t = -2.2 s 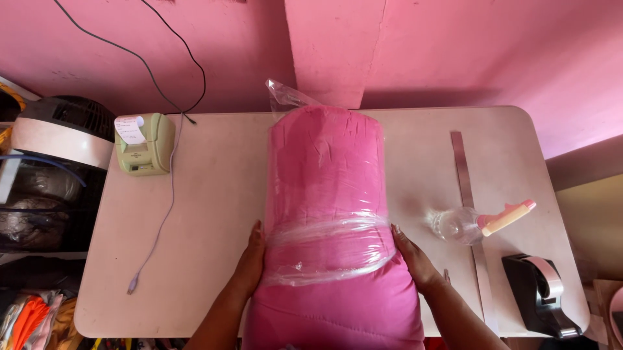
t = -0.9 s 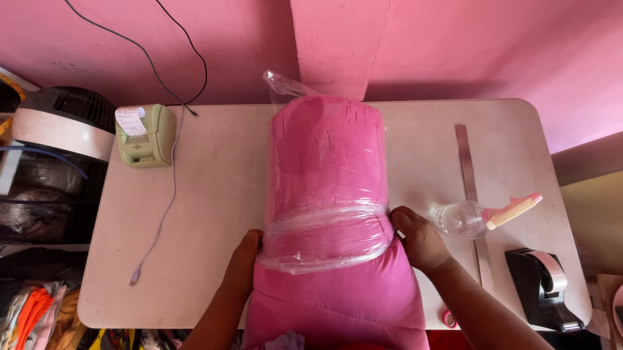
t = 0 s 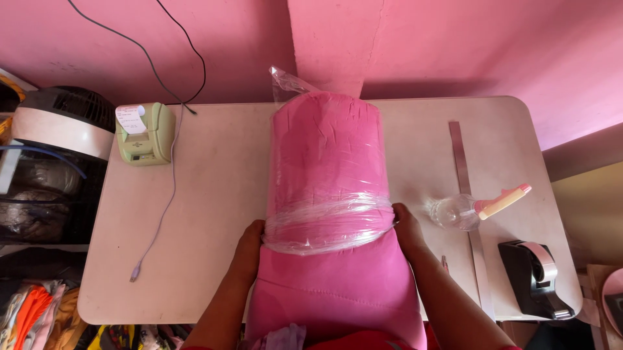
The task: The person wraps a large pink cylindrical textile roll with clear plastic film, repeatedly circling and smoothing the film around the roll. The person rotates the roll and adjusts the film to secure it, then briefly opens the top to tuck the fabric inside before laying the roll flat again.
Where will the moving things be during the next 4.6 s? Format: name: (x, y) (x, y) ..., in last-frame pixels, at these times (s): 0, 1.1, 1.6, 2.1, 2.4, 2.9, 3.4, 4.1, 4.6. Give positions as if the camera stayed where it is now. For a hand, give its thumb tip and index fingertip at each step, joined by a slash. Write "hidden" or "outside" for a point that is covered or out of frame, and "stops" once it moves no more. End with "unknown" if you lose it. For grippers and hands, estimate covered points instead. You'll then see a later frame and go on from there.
pink rolled blanket: (331, 219) (329, 219) (332, 221) (326, 225) (329, 223) (325, 228) (328, 242) (326, 233) (334, 238)
clear plastic wrapping bag: (328, 175) (326, 174) (329, 173) (323, 177) (326, 175) (321, 177) (324, 191) (325, 206) (334, 213)
left hand: (255, 224)/(263, 219) (196, 320)/(206, 309) unknown
right hand: (394, 215)/(394, 206) (411, 267)/(409, 257) (417, 291)/(414, 279) (393, 261)/(391, 252) (393, 262)/(391, 253) (391, 237)/(390, 230) (375, 253)/(375, 248) (359, 290)/(369, 289) (409, 304)/(393, 292)

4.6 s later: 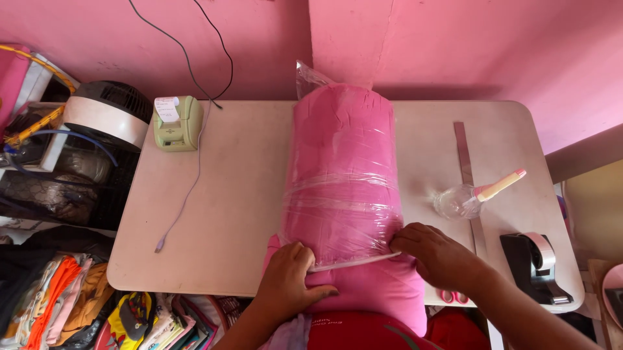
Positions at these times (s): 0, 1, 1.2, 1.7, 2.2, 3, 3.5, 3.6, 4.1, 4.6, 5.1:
left hand: (335, 292)/(307, 267) (259, 242)/(269, 227) (265, 241)/(273, 224) (272, 238)/(265, 238) (276, 239)/(271, 231) (277, 233)/(274, 223) stops
right hand: (411, 261)/(396, 249) (408, 239)/(404, 229) (398, 237)/(397, 226) (401, 238)/(403, 231) (404, 234)/(408, 234) (402, 225)/(404, 218) (399, 228)/(401, 226) (398, 232)/(399, 231) (397, 230)/(396, 217) (399, 226)/(400, 219) (399, 227)/(404, 215)

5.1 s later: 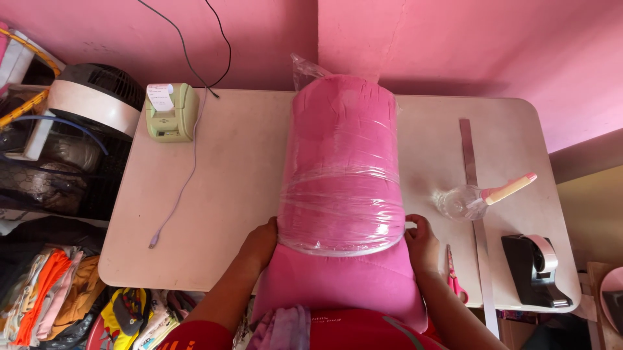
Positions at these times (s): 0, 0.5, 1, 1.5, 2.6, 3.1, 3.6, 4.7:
right hand: (403, 231)/(408, 219) (401, 232)/(401, 218) (403, 227)/(406, 219) (403, 246)/(400, 235) (402, 225)/(406, 221) (408, 224)/(409, 217) (392, 222)/(395, 209) (401, 221)/(391, 223)

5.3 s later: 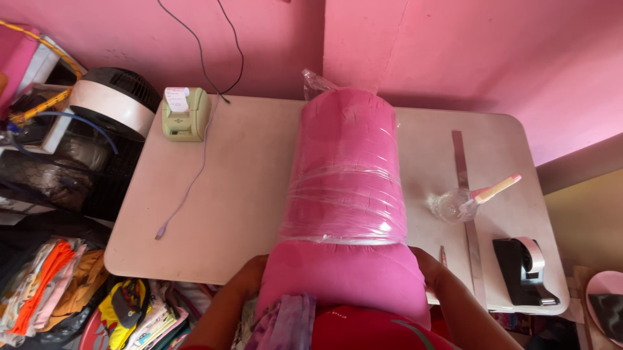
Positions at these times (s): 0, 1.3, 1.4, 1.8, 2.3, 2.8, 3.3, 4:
pink rolled blanket: (346, 198) (349, 207) (351, 207) (348, 205) (347, 212) (350, 214) (352, 213) (343, 215)
clear plastic wrapping bag: (347, 167) (349, 181) (352, 183) (348, 192) (347, 197) (351, 194) (353, 190) (342, 188)
left hand: (276, 254)/(281, 245) (316, 270)/(303, 258) (316, 300)/(305, 267) (306, 286)/(303, 285) (298, 297)/(297, 293) (280, 270)/(285, 246) (289, 271)/(280, 269) (338, 250)/(299, 202)
right hand: (404, 237)/(394, 241) (388, 262)/(385, 253) (386, 275)/(382, 257) (373, 295)/(373, 285) (372, 300)/(367, 285) (389, 291)/(384, 280) (381, 292)/(380, 280) (380, 287)/(380, 275)

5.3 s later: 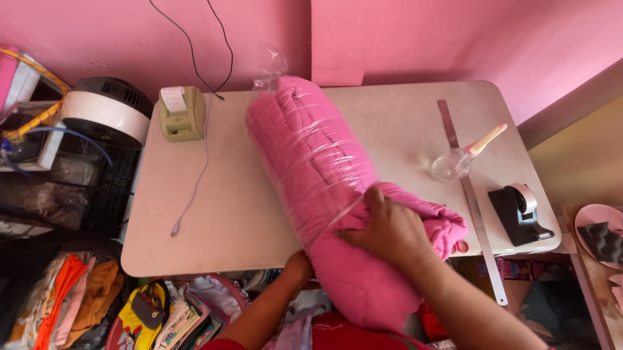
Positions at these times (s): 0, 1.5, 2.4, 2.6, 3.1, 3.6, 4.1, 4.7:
pink rolled blanket: (331, 194) (286, 211) (305, 190) (304, 186) (299, 187) (299, 187) (297, 190) (288, 186)
clear plastic wrapping bag: (310, 158) (272, 165) (302, 162) (301, 157) (295, 153) (294, 155) (292, 161) (286, 168)
left hand: (318, 253)/(323, 250) (234, 277)/(247, 259) (292, 296)/(249, 257) (275, 310)/(244, 274) (243, 231)/(242, 221) (294, 234)/(280, 221) (288, 234)/(282, 223) (272, 246)/(265, 241)
right hand: (342, 234)/(372, 193) (355, 279)/(346, 232) (304, 306)/(311, 314) (303, 298)/(312, 314) (356, 232)/(352, 232) (344, 231)/(340, 224) (315, 258)/(327, 242) (314, 268)/(322, 260)

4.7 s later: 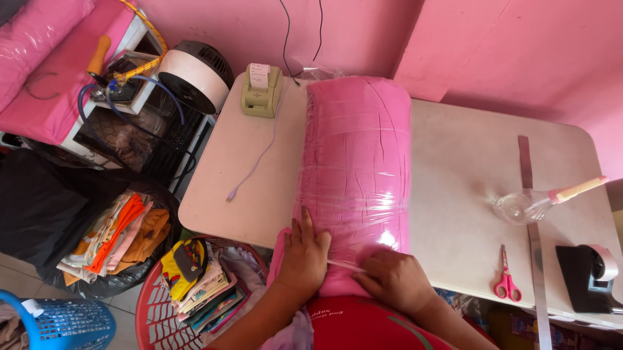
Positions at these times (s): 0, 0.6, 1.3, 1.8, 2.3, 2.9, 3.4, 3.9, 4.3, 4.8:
pink rolled blanket: (352, 189) (356, 192) (355, 191) (353, 193) (359, 188) (402, 197) (414, 206) (415, 202) (417, 205) (421, 205)
clear plastic wrapping bag: (354, 171) (357, 171) (356, 177) (357, 175) (363, 160) (415, 150) (429, 169) (430, 165) (427, 168) (431, 171)
left hand: (320, 242)/(315, 236) (340, 253)/(341, 246) (345, 271)/(338, 261) (294, 219)/(295, 213) (294, 233)/(304, 235) (377, 243)/(365, 221) (412, 291)/(426, 279) (416, 280)/(420, 276) (425, 299)/(440, 300) (420, 292)/(433, 285)
right hand: (360, 276)/(370, 270) (396, 284)/(403, 261) (400, 286)/(408, 287) (408, 293)/(409, 286) (352, 249)/(355, 231) (407, 253)/(426, 239) (418, 279)/(422, 265) (423, 261)/(428, 273) (431, 263)/(426, 265) (419, 270)/(444, 288)

